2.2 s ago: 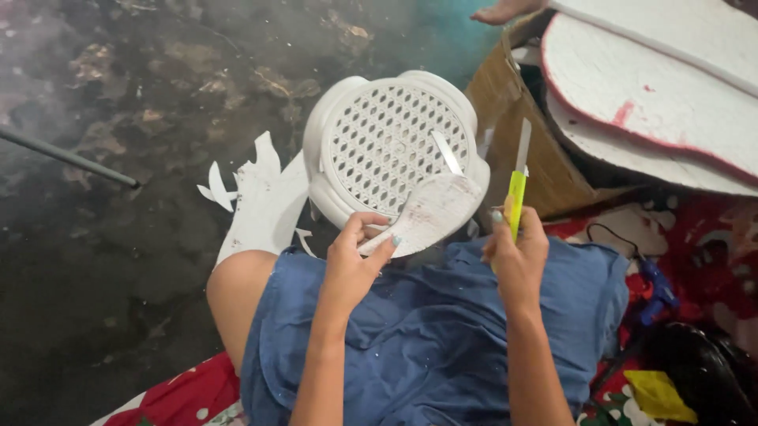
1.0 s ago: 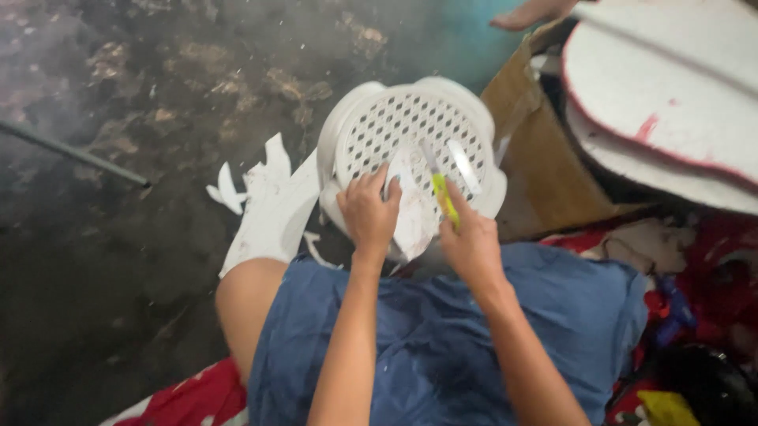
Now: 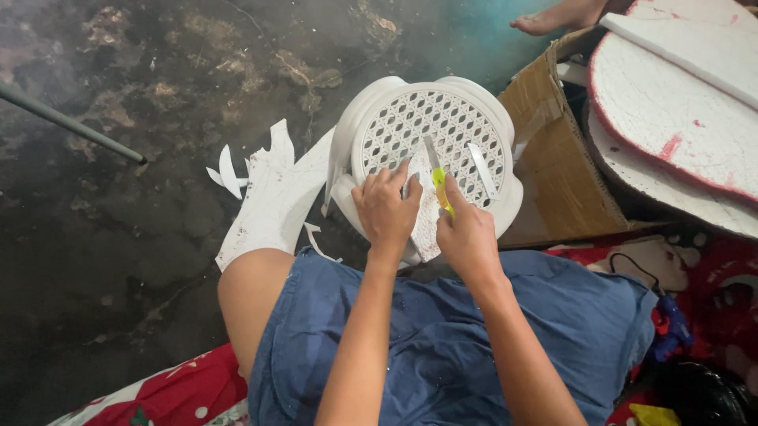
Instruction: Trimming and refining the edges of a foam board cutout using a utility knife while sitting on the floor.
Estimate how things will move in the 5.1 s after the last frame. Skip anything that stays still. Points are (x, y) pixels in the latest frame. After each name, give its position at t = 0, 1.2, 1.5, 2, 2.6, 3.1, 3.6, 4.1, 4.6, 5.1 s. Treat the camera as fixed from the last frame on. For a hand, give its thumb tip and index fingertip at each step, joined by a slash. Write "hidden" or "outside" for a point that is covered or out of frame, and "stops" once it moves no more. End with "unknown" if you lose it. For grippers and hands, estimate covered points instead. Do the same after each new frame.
yellow utility knife: (439, 182) (435, 185) (434, 193) (433, 196) (432, 198) (435, 212) (436, 225) (439, 244) (441, 264) (443, 280)
right hand: (450, 215)/(449, 175) (443, 213)/(440, 176) (443, 222)/(440, 184) (445, 227)/(440, 191) (448, 227)/(441, 192) (452, 244)/(442, 206) (451, 259)/(441, 217) (454, 279)/(444, 237) (456, 303)/(446, 260) (460, 329)/(454, 281)

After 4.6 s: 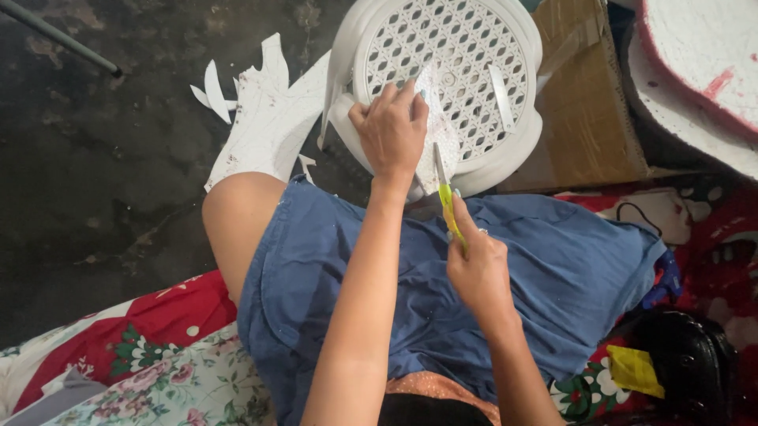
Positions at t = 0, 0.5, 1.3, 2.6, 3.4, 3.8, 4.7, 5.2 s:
yellow utility knife: (447, 199) (447, 216) (538, 168) (511, 173) (509, 126) (499, 123) (583, 181) (379, 116)
small curved white foam cutout: (434, 133) (435, 130) (468, 194) (458, 210) (457, 234) (451, 213) (392, 181) (353, 185)
narrow white foam offcut: hidden hidden hidden (494, 220) (504, 254) (487, 215) (556, 193) (420, 148)
left hand: (418, 96)/(413, 81) (417, 94)/(410, 77) (454, 148)/(449, 128) (441, 166)/(458, 169) (459, 175)/(461, 187) (442, 150)/(449, 166) (360, 125)/(372, 129) (298, 148)/(292, 154)
right hand: (459, 240)/(452, 195) (461, 266)/(459, 217) (505, 194)/(517, 188) (488, 215)/(473, 207) (477, 169)/(476, 162) (486, 154)/(470, 158) (541, 212)/(543, 199) (377, 141)/(385, 134)

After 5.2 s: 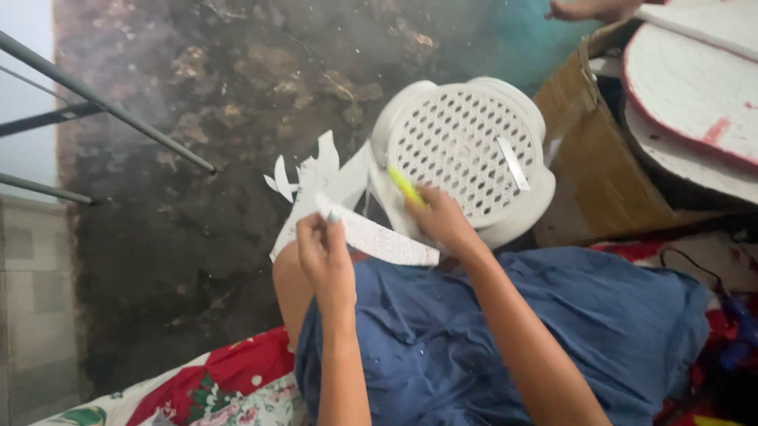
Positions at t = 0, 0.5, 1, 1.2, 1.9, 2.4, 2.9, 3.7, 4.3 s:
yellow utility knife: (403, 185) (474, 182) (489, 225) (468, 214) (463, 212) (460, 217) (457, 222) (472, 239) (487, 182)
small curved white foam cutout: (377, 239) (401, 212) (410, 174) (405, 166) (400, 164) (401, 165) (404, 170) (393, 173) (418, 177)
narrow white foam offcut: (427, 208) (336, 187) stops
left hand: (333, 214)/(330, 218) (364, 202)/(358, 200) (439, 181)/(422, 187) (438, 177)/(418, 181) (435, 176)/(415, 180) (432, 175)/(414, 181) (432, 179)/(416, 186) (430, 178)/(414, 182) (454, 184)/(433, 195)
right hand: (402, 205)/(410, 199) (462, 214)/(466, 216) (496, 248)/(500, 228) (478, 247)/(477, 219) (469, 242)/(468, 215) (468, 247)/(468, 219) (466, 251)/(465, 223) (479, 271)/(478, 241) (471, 199)/(475, 195)

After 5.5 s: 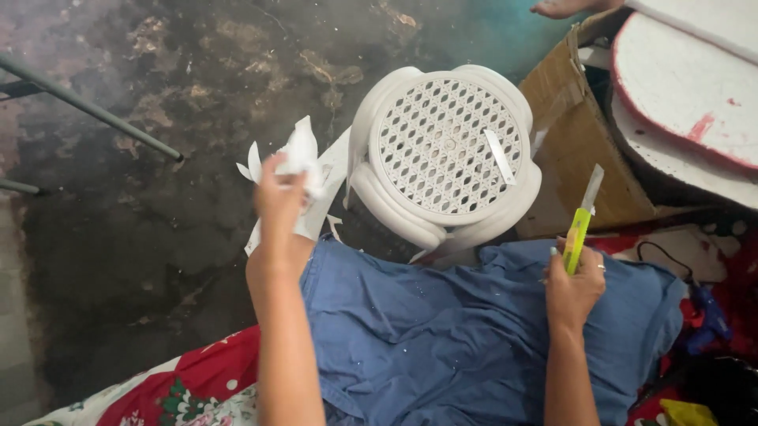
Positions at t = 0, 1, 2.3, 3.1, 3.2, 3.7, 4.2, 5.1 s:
yellow utility knife: (580, 222) (425, 101) (469, 84) (564, 260) (555, 257) (535, 272) (528, 296) (482, 213)
small curved white foam cutout: (301, 160) hidden (289, 197) stops
large irregular white foam board: (313, 201) (291, 207) (271, 180) (493, 163) (494, 175) (486, 177) (461, 172) (369, 160)
left hand: (302, 173)/(283, 158) (263, 261)/(260, 278) (237, 270)/(221, 265) (433, 266)/(414, 249) (433, 281)/(417, 263) (463, 232)/(461, 206) (454, 196)/(464, 160) (444, 172)/(431, 140)
right hand: (549, 254)/(559, 244) (411, 129)/(405, 117) (460, 112)/(458, 108) (544, 290)/(549, 269) (543, 287)/(542, 265) (536, 298)/(535, 272) (533, 321)/(534, 294) (488, 246)/(488, 211)

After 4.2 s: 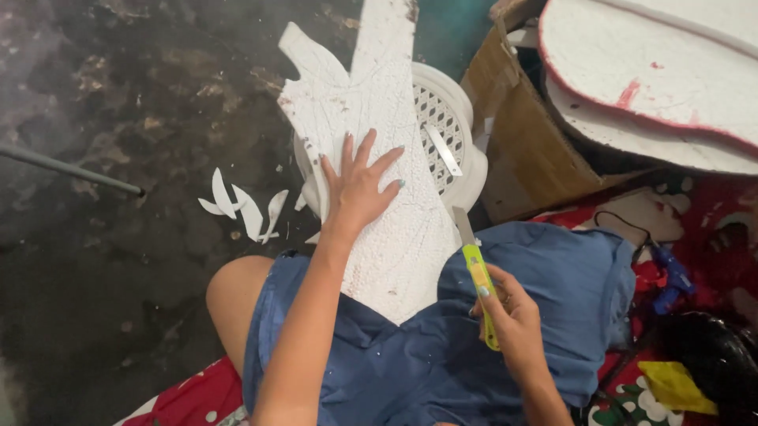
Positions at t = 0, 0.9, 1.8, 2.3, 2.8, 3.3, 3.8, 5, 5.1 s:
yellow utility knife: (476, 270) (421, 198) (417, 207) (421, 213) (431, 243) (441, 281) (457, 317) (430, 196) (428, 195)
large irregular white foam board: (373, 160) (311, 160) (310, 160) (308, 160) (309, 157) (312, 157) stops
left hand: (396, 186)/(399, 151) (382, 165)/(365, 137) (382, 163)/(366, 136) (384, 163)/(368, 137) (387, 162)/(369, 135) stops
right hand: (483, 292)/(482, 267) (432, 228)/(427, 195) (429, 239)/(425, 205) (435, 245)/(429, 212) (444, 279)/(437, 243) (462, 325)/(452, 284) (479, 366)/(470, 321) (441, 225)/(438, 193) (440, 223)/(436, 192)

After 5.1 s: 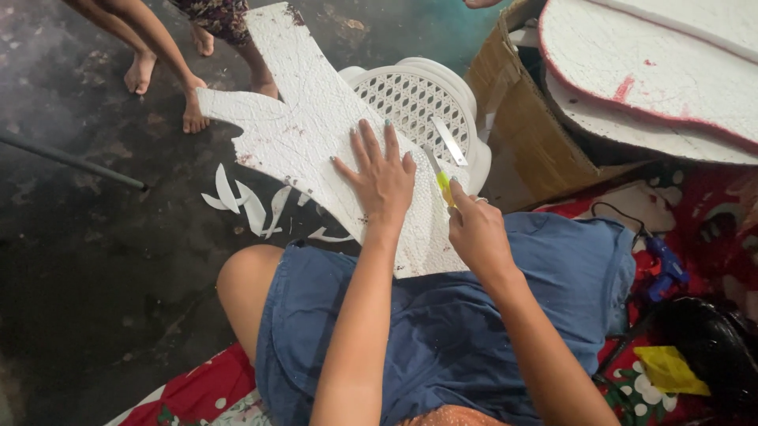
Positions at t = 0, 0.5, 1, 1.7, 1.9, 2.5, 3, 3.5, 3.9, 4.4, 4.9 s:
yellow utility knife: (443, 183) (437, 178) (440, 204) (458, 275) (462, 288) (481, 316) (435, 178) (395, 201) (389, 196) (389, 200) (396, 203)
angular white foam strip: hidden hidden hidden hidden hidden hidden hidden hidden (454, 223) (470, 213) (476, 195)
left hand: (406, 154)/(388, 127) (406, 155)/(388, 128) (402, 154)/(386, 127) (408, 153)/(386, 122) (406, 153)/(386, 123) (408, 153)/(388, 123) (378, 134)/(375, 120) (408, 149)/(373, 126) (415, 167)/(372, 125) (415, 180)/(371, 125) (419, 181)/(373, 127)
right hand: (455, 211)/(451, 181) (447, 206)/(444, 179) (450, 233)/(444, 201) (477, 314)/(468, 277) (480, 328)/(474, 291) (507, 364)/(496, 320) (445, 206)/(449, 174) (456, 235)/(457, 225) (451, 242)/(452, 229) (472, 229)/(476, 214) (471, 219)/(482, 203)

